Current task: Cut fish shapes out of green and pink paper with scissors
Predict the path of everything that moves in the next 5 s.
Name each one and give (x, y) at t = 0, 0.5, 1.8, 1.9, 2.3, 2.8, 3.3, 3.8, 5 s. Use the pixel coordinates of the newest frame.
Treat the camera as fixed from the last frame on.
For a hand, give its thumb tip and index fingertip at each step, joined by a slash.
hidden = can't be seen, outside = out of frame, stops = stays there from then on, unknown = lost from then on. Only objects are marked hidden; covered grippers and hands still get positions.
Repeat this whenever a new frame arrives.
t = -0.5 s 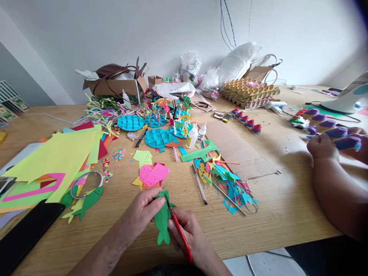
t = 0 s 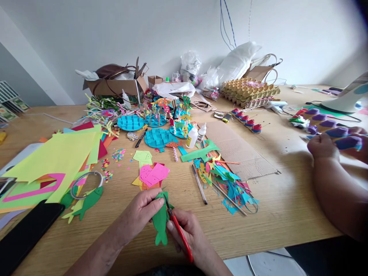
red-handled scissors: (178, 227) (178, 227) (178, 230) (178, 230) (178, 231) (177, 235) (177, 234) (177, 233) (175, 232)
green paper fish: (160, 219) (159, 222) (154, 228) (153, 228) (150, 229) (142, 231) (142, 230) (144, 229) (136, 228)
green paper offcut: (171, 207) hidden (163, 225) (163, 226) (163, 226) (156, 228) (155, 229) (158, 227) (153, 228)
left hand: (166, 198)/(158, 211) (167, 201)/(157, 212) (164, 205)/(154, 216) (164, 206)/(153, 216) (164, 209)/(152, 218) (158, 216)/(144, 220) (158, 214)/(144, 218) (161, 213)/(148, 217) (152, 216)/(142, 219)
right hand: (166, 222)/(174, 235) (166, 223)/(172, 235) (163, 229)/(176, 237) (164, 228)/(177, 238) (163, 233)/(178, 239) (163, 236)/(181, 241) (163, 234)/(178, 242) (162, 233)/(179, 239) (161, 235)/(180, 239)

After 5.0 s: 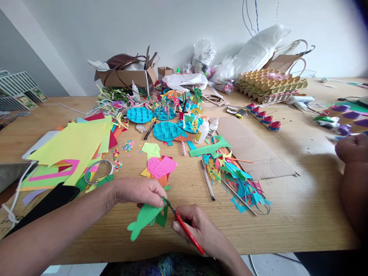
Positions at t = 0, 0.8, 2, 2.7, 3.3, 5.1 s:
red-handled scissors: (182, 223) (183, 220) (191, 197) (190, 191) (176, 210) (177, 158)
green paper fish: (147, 216) (147, 215) (101, 187) stops
green paper offcut: (162, 218) (161, 214) (161, 214) (166, 210) (194, 179) (230, 173)
left hand: (161, 206)/(151, 208) (162, 206)/(152, 208) (102, 181)/(113, 174) (156, 228)/(163, 224) (187, 173)/(189, 181) unknown
right hand: (168, 225)/(187, 231) (169, 222)/(187, 228) (183, 190)/(190, 200) (187, 189)/(188, 195) (182, 213)/(183, 214) (178, 164)/(176, 158)

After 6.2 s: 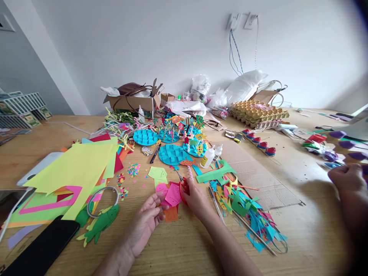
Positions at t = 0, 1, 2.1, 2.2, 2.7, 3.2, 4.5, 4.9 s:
red-handled scissors: (183, 186) (195, 185) (190, 191) (191, 190) (193, 209) (191, 220) (185, 240) (185, 239)
pink paper with fish outline: (174, 194) (176, 190) (168, 212) (168, 213) (160, 199) (149, 196) (153, 199) (153, 200)
left hand: (163, 207)/(164, 194) (163, 208)/(167, 194) (174, 218)/(175, 213) (174, 217)/(176, 210) (171, 208)/(168, 211) (165, 203)/(160, 203) (170, 202)/(168, 207) (171, 205)/(170, 210)
right hand: (184, 191)/(182, 186) (185, 185)/(189, 185) (174, 195)/(183, 189) (173, 195)/(181, 187) (177, 212)/(184, 209) (179, 217)/(182, 223) (178, 231)/(180, 249) (177, 234)/(182, 251)

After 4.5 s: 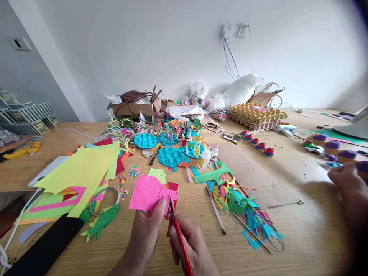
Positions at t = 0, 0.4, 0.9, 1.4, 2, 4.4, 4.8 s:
red-handled scissors: (178, 232) (179, 232) (180, 232) (182, 234) (182, 233) (182, 240) (182, 239)
pink paper with fish outline: (149, 194) (149, 195) (152, 195) (153, 197) (154, 197) (157, 204) (157, 204)
left hand: (165, 197)/(164, 202) (166, 200)/(165, 205) (168, 203)/(168, 209) (171, 204)/(170, 212) (170, 205)/(172, 210) (169, 208)/(168, 206) (168, 208)/(167, 208)
right hand: (171, 223)/(175, 241) (170, 226)/(177, 243) (172, 225)/(171, 242) (174, 227)/(169, 242) (174, 228)/(170, 244) (173, 233)/(181, 254) (172, 232)/(177, 253)

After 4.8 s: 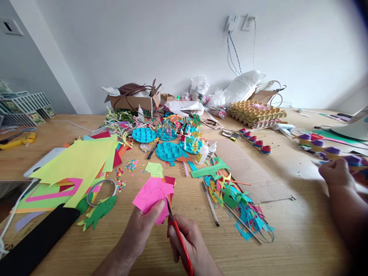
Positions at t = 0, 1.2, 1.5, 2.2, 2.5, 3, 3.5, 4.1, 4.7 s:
left hand: (164, 200)/(163, 200) (165, 200)/(167, 198) (167, 199)/(167, 199) (167, 202)/(169, 204) (166, 201)/(168, 204) (165, 201)/(167, 204) (164, 201)/(168, 203) (169, 204)/(170, 208) (166, 202)/(169, 202)

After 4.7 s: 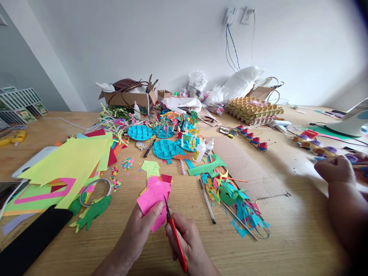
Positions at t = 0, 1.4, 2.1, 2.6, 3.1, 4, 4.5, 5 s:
red-handled scissors: (174, 228) (175, 231) (176, 233) (175, 235) (176, 238) (177, 243) stops
pink paper with fish outline: (153, 199) (153, 204) (154, 207) (152, 208) (151, 210) (150, 216) stops
left hand: (161, 201)/(164, 202) (161, 208)/(163, 210) (163, 210)/(167, 209) (161, 212)/(164, 215) (160, 217)/(166, 222) (157, 224)/(165, 234) (158, 221)/(164, 232) (157, 222)/(156, 227)
right hand: (165, 223)/(172, 242) (166, 228)/(172, 244) (168, 228)/(174, 246) (165, 231)/(175, 249) (167, 234)/(179, 251) (168, 240)/(183, 252) stops

